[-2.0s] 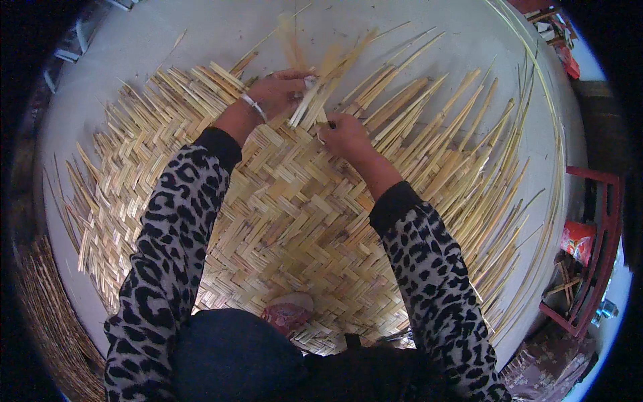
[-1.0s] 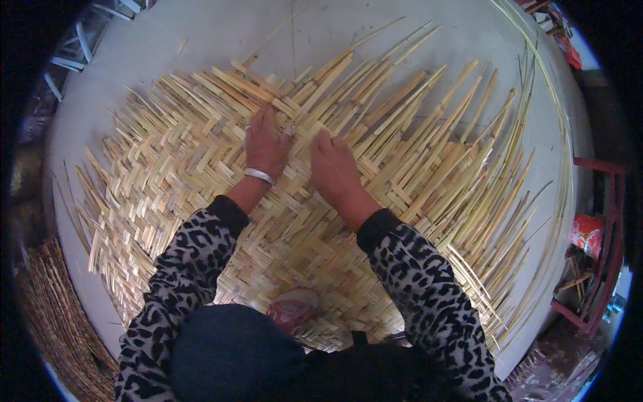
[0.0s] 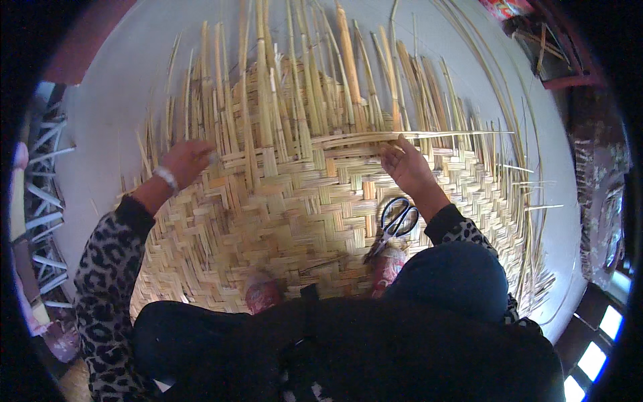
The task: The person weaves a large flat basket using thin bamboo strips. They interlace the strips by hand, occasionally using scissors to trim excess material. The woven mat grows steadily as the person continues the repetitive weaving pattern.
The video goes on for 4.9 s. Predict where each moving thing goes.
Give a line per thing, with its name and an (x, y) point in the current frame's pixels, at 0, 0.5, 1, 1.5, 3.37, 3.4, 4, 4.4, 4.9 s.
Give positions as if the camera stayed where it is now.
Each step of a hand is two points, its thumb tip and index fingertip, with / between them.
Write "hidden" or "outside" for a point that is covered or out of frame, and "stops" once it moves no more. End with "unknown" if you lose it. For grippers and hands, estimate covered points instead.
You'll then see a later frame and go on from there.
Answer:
long tapered bamboo strip: (417, 135) (448, 140) (354, 60) (420, 77) (454, 136) (456, 135) (448, 132) stops
left hand: (209, 161)/(210, 151) (335, 147)/(327, 141) (323, 131)/(313, 134) (336, 137)/(328, 135) (364, 114)/(363, 114) (364, 114)/(363, 115) (363, 120)/(362, 116) (363, 122)/(363, 118) (362, 126)/(355, 121)
right hand: (401, 138)/(392, 142) (410, 138)/(397, 136) (358, 101)/(363, 97) (380, 99)/(367, 96) (372, 108)/(374, 94) (370, 107)/(371, 95) (363, 105)/(371, 98) (364, 105)/(369, 97) (366, 101)/(368, 96)

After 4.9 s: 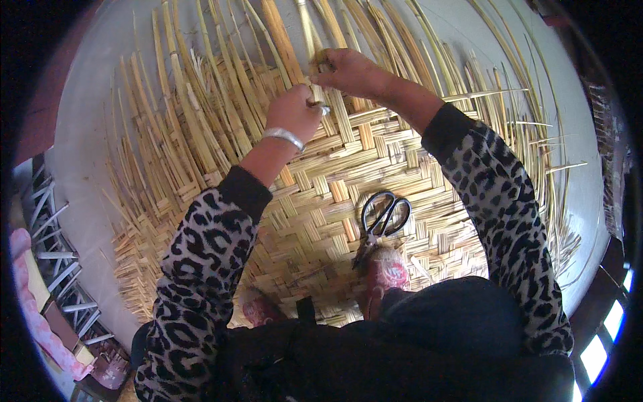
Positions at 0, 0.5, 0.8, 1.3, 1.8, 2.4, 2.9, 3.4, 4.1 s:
long tapered bamboo strip: (427, 100) (426, 102) (430, 106) (429, 104) (429, 102) (429, 104) (434, 109) (446, 108) (443, 104)
left hand: (319, 109)/(310, 105) (324, 113)/(320, 116) (320, 120)/(309, 118) (313, 127)/(305, 123) (312, 125)/(304, 120) (316, 126)/(314, 118) (319, 123)/(316, 117) (329, 131)/(324, 120) (355, 138)/(342, 117)
right hand: (312, 78)/(317, 69) (364, 105)/(365, 96) (363, 113)/(366, 104) (366, 110)/(368, 104) (372, 110)/(374, 103) (374, 106)/(367, 98) (360, 108)/(362, 105) (363, 115)/(366, 104) (335, 89)/(339, 84)

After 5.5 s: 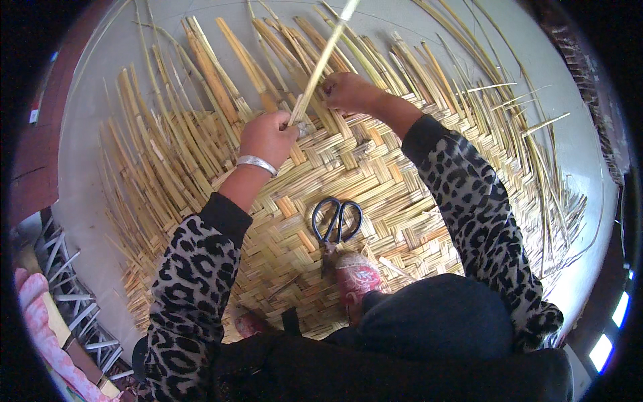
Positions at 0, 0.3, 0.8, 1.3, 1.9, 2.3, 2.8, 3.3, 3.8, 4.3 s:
long tapered bamboo strip: (321, 62) (305, 61) (316, 62) (306, 58) (304, 58) (294, 60) (285, 62) (258, 62) (335, 50) (409, 75)
left hand: (297, 129)/(287, 127) (296, 126)/(288, 126) (298, 127)/(289, 127) (297, 126)/(287, 128) (295, 128)/(287, 128) (296, 123)/(286, 126) (293, 123)/(285, 125) (286, 120)/(281, 121) (302, 122)/(293, 121) (296, 121)/(297, 115)
right hand: (327, 104)/(326, 94) (326, 102)/(327, 96) (336, 119)/(336, 111) (328, 107)/(328, 97) (316, 78)/(314, 72) (323, 98)/(315, 95) (313, 108)/(312, 103) (300, 112)/(310, 106) (306, 117)/(308, 113) (333, 111)/(330, 103)

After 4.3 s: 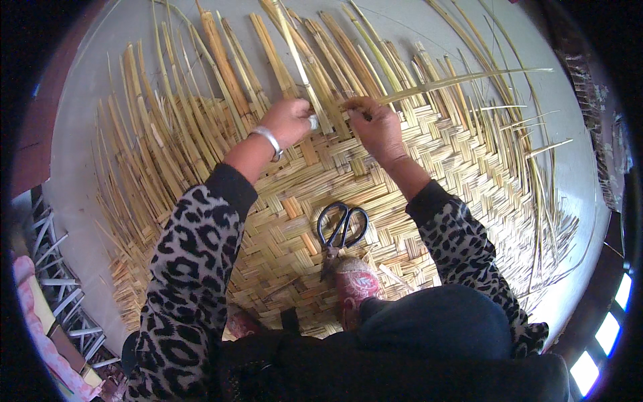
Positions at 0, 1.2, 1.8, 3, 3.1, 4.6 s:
black-handled scissors: (339, 236) (339, 236) (339, 236) (333, 229) (342, 221) (342, 136)
long tapered bamboo strip: (427, 86) (392, 98) stops
left hand: (310, 120)/(311, 113) (299, 174)/(309, 158) (296, 175)/(305, 157) (146, 276)/(146, 271) (176, 286)/(177, 282) (210, 305)/(206, 292)
right hand: (350, 114)/(348, 105) (337, 169)/(325, 150) (336, 169)/(322, 148) (350, 229)/(344, 224) (362, 215)/(354, 209) (338, 175)/(373, 149)

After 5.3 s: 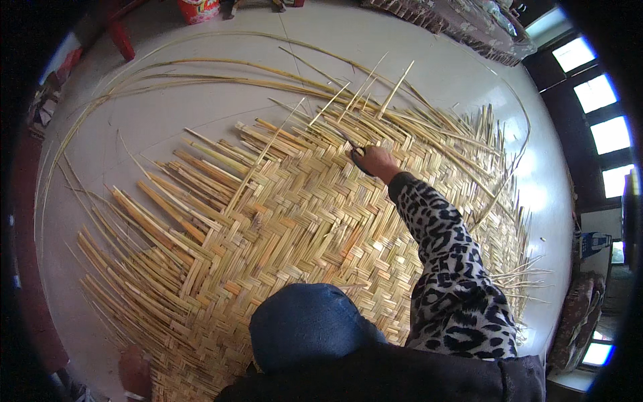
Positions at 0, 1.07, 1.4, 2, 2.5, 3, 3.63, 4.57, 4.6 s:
black-handled scissors: (355, 150) (353, 147) (351, 147) (338, 141) (346, 166) (343, 197) stops
thin bamboo strip: (362, 87) (362, 87) (362, 87) (362, 87) (362, 87) (330, 74) (307, 108) (226, 180) (223, 186)
left hand: (144, 360)/(136, 347) (163, 344)/(159, 334) (164, 343)/(161, 332) (165, 342)/(163, 330) (164, 337)/(162, 326) (167, 333)/(164, 325) (205, 268)/(201, 259) (242, 290)/(243, 288) (242, 288)/(242, 287)
right hand: (351, 152)/(368, 161) (347, 149)/(364, 157) (342, 148)/(361, 158) (337, 145)/(352, 148) (345, 173)/(358, 177) (324, 114)/(328, 116) (286, 174)/(288, 180) (233, 237)/(236, 240) (232, 241)/(235, 245)

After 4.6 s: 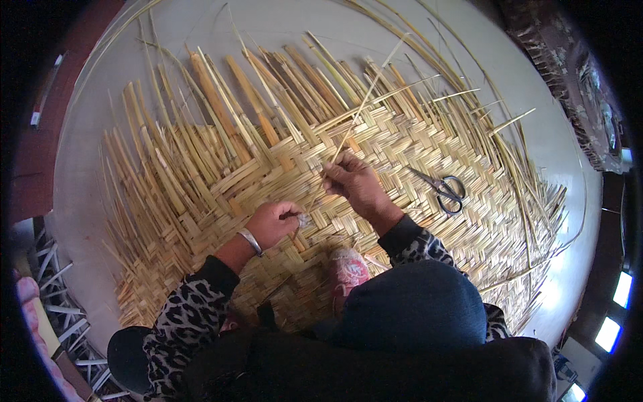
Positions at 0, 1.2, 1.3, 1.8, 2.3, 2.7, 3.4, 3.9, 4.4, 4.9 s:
black-handled scissors: (440, 188) (440, 188) (440, 188) (437, 184) (487, 169) (489, 166) (489, 154) (486, 153) (462, 194) (462, 194)
thin bamboo strip: (364, 104) (341, 147) (335, 121) (332, 130) (327, 131) (324, 130) (327, 131) (327, 130) (326, 133) (310, 268)
flat bamboo strip with bent tip: (512, 121) (512, 121) (512, 121) (512, 121) (512, 121) (512, 121) (512, 121) (512, 121) (512, 121) (494, 91)
left hand: (301, 221)/(301, 219) (304, 217)/(304, 216) (299, 215)/(297, 213) (274, 203)/(271, 199) (271, 203)/(267, 200) (268, 204)/(264, 202) (269, 203)/(266, 201) (270, 203)/(267, 200) (271, 205)/(267, 204) (254, 276)/(250, 273)
right hand: (328, 165)/(328, 171) (349, 179)/(351, 177) (402, 173)/(405, 168) (447, 195)/(450, 187) (483, 170)/(488, 184) (485, 168)/(489, 181) (482, 155)/(489, 168) (480, 155)/(486, 167) (471, 178)/(474, 181) (484, 123)/(485, 124)

